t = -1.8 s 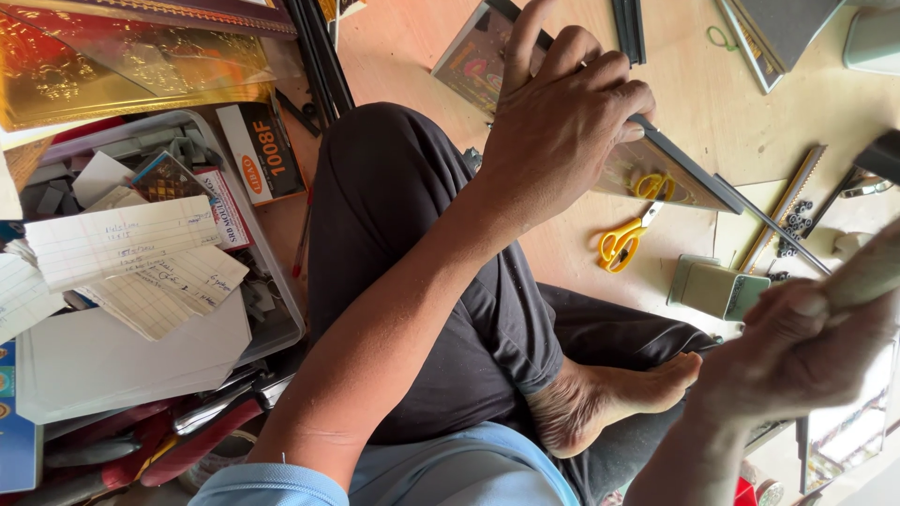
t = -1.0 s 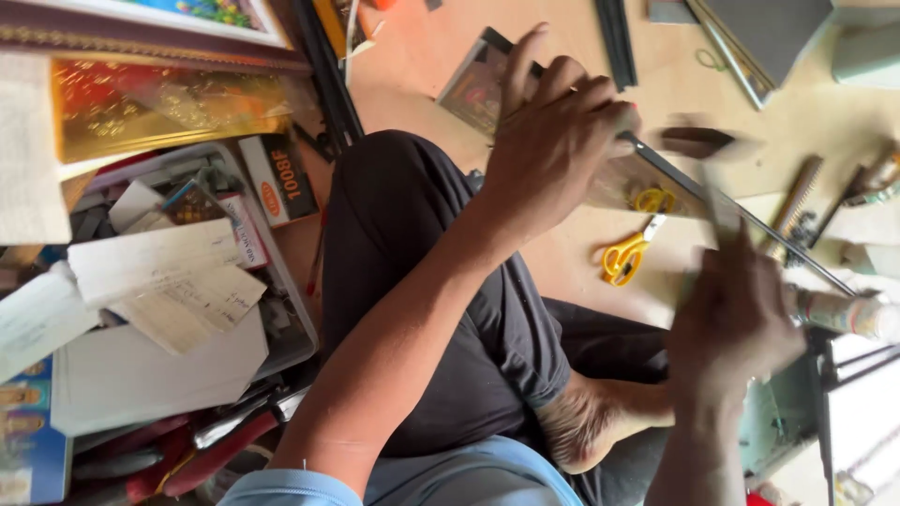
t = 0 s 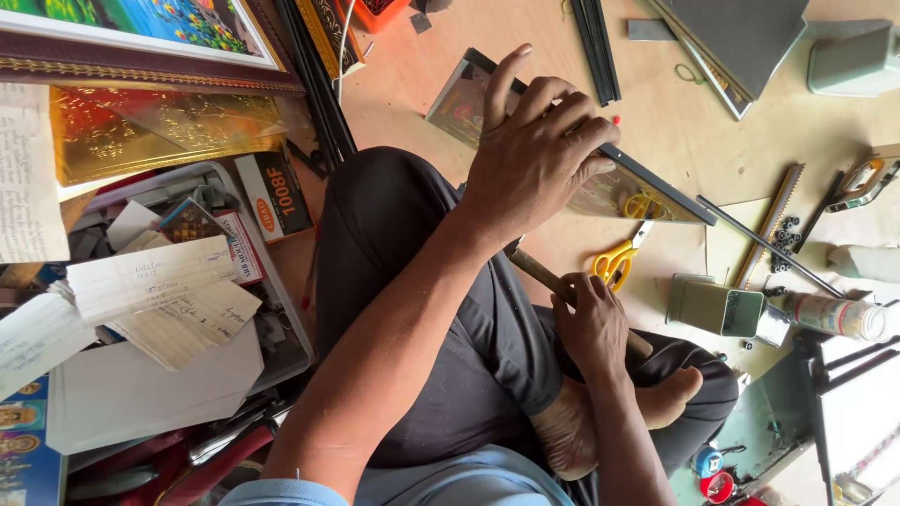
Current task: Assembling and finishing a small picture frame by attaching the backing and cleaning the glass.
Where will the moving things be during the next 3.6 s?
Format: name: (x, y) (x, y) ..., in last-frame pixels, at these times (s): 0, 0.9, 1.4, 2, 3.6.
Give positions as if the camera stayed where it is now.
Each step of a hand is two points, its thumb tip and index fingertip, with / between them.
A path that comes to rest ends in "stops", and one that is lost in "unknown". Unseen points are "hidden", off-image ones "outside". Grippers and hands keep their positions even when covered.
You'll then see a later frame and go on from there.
small framed picture: (598, 176) (536, 151) (551, 149) (558, 152) (565, 148)
long black edging strip: (772, 247) (772, 247) (772, 247) (819, 276) (887, 302)
left hand: (613, 163)/(609, 134) (622, 180)/(637, 172) (622, 169)/(637, 165) (651, 208)/(650, 167) (654, 206)/(656, 164)
right hand: (555, 295)/(565, 285) (578, 301)/(591, 281) (688, 246)/(723, 207) (688, 249)/(693, 243) outside

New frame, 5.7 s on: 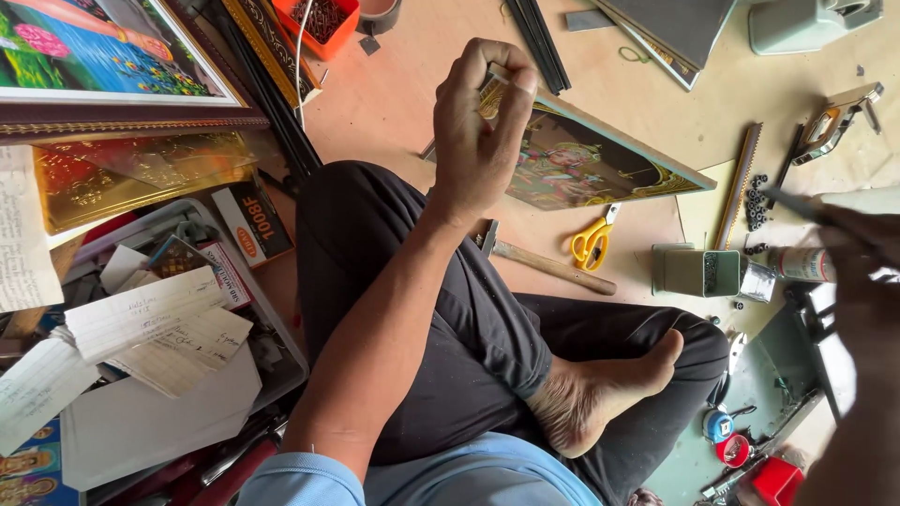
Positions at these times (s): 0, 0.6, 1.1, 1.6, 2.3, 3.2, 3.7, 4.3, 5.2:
small framed picture: (570, 152) (544, 156) (565, 145) (542, 165) (539, 165) (532, 162) (554, 154) (533, 157) (528, 155)
long black edging strip: hidden (775, 229) (720, 172) (706, 182) (704, 191) (666, 181) (658, 166) (691, 191) (687, 182)
left hand: (528, 73)/(525, 78) (509, 81)/(509, 87) (558, 97)/(519, 11) (585, 134)/(534, 30) (528, 80)/(541, 52) (471, 81)/(458, 61) (512, 86)/(482, 23) (688, 174)/(720, 159) (682, 184)/(687, 165)

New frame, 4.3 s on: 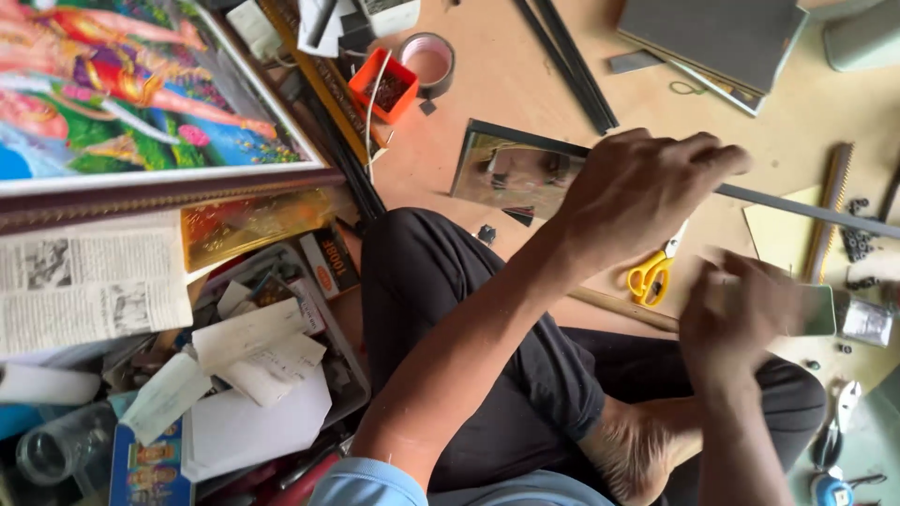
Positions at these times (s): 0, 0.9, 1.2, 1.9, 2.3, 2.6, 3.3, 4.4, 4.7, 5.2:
small framed picture: (555, 183) (549, 182) (544, 178) (543, 174) (535, 175) (535, 171) (533, 167) (525, 172) (570, 172) (560, 180)
yellow-handled scissors: (660, 264) (665, 264) (700, 272) (692, 232) (671, 230) (680, 237) (657, 262) (631, 271) stops
long black edging strip: (738, 193) (732, 185) (731, 163) (754, 164) (740, 166) (777, 109) stops
left hand: (702, 175)/(730, 157) (698, 185)/(698, 167) (709, 173)/(707, 150) (712, 168)/(709, 152) (707, 167)/(695, 164) (692, 153)/(680, 164) (676, 143)/(682, 145) (639, 168)/(659, 133) (573, 151)/(562, 141) (583, 150)/(561, 134)
right hand: (703, 273)/(725, 265) (645, 280)/(656, 291) (677, 288)/(659, 284) (658, 298)/(652, 252) (645, 287)/(644, 260) (649, 282)/(650, 263) (663, 284)/(678, 280) (696, 181)/(696, 168) (687, 167)/(694, 162) (706, 172)/(710, 165)

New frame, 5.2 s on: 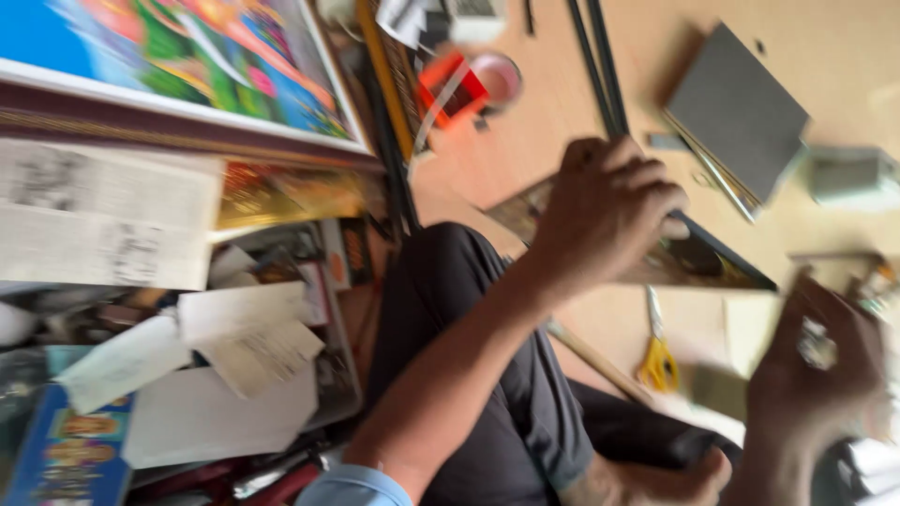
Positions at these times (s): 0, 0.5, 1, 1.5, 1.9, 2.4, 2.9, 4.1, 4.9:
small framed picture: (640, 246) (678, 266) (669, 265) (674, 265) (663, 261) (671, 260) (660, 257) (687, 268) (706, 295)
left hand: (680, 228)/(664, 202) (734, 248)/(722, 212) (728, 251)/(716, 211) (726, 245)/(714, 210) (719, 254)/(704, 214) (723, 248)/(714, 210) (725, 243)/(715, 207) (692, 257)/(709, 222) (716, 282)/(722, 247)
right hand: (786, 300)/(791, 295) (433, 502)/(404, 481) (403, 450)/(396, 405) (464, 473)/(443, 455) (425, 443)/(406, 397) (406, 485)/(405, 403) (428, 460)/(406, 409) (743, 408)/(731, 424) (746, 430)/(747, 426)

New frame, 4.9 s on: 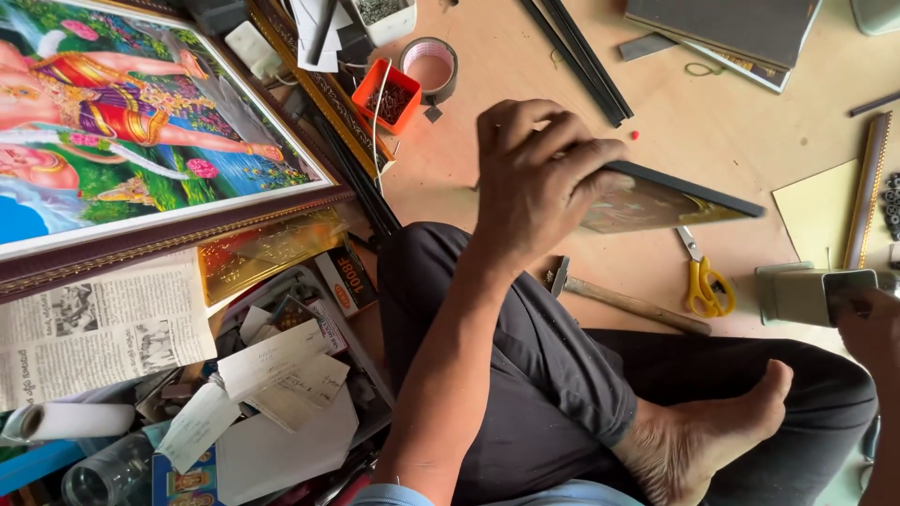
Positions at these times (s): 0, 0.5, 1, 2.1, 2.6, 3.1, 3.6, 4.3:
small framed picture: (626, 197) (608, 188) (606, 189) (616, 203) (600, 197) (607, 200) (595, 173) (629, 199)
left hand: (631, 181)/(620, 146) (624, 173)/(608, 144) (624, 167)/(614, 137) (624, 174)/(621, 157) (617, 166)/(615, 149) (609, 167)/(614, 155) (623, 173)/(623, 154) (626, 177)/(614, 174)
right hand: (835, 299)/(836, 294) (826, 305)/(833, 301) (847, 303)/(846, 297) (672, 185)/(674, 183) (656, 184)/(665, 183) (656, 185)/(671, 189) (646, 189)/(638, 171) (605, 302)/(601, 282)

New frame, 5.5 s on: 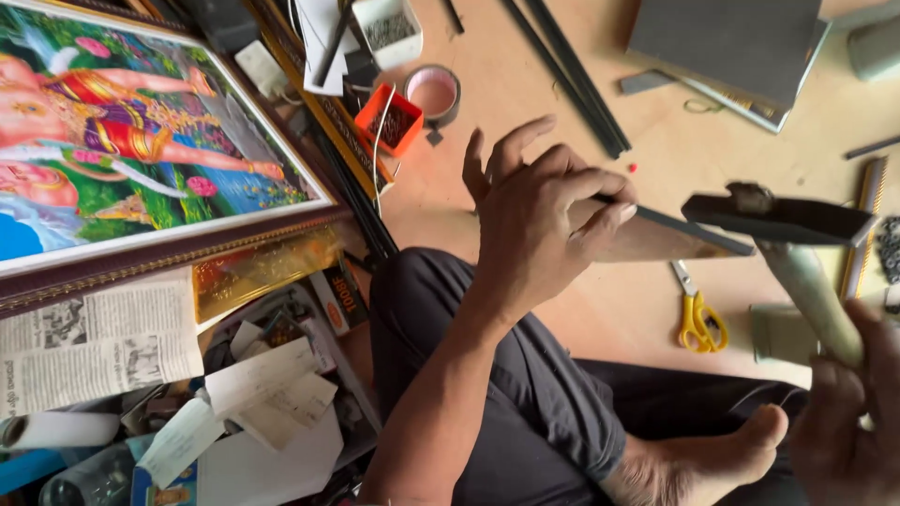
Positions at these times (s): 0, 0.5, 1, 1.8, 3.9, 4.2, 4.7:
small framed picture: (626, 232) (624, 228) (615, 229) (617, 228) (590, 193) (559, 209) (566, 231)
wooden-handled hammer: (813, 295) (819, 266) (745, 261) (873, 235) (624, 337) stops
long black edging strip: (872, 146) (872, 146) (872, 146) hidden (837, 172) (831, 249) (813, 280)
left hand: (629, 211)/(624, 205) (627, 204)/(623, 197) (628, 202)/(625, 194) (607, 207)/(607, 191) (476, 119)/(475, 133) (443, 133)/(450, 146) (458, 144)/(461, 156)
right hand: (843, 372)/(847, 333) (810, 335)/(813, 293) (779, 316)/(789, 275) (879, 392)/(858, 394) (829, 191)/(823, 175) (711, 229)/(704, 206) (714, 242)/(708, 221)

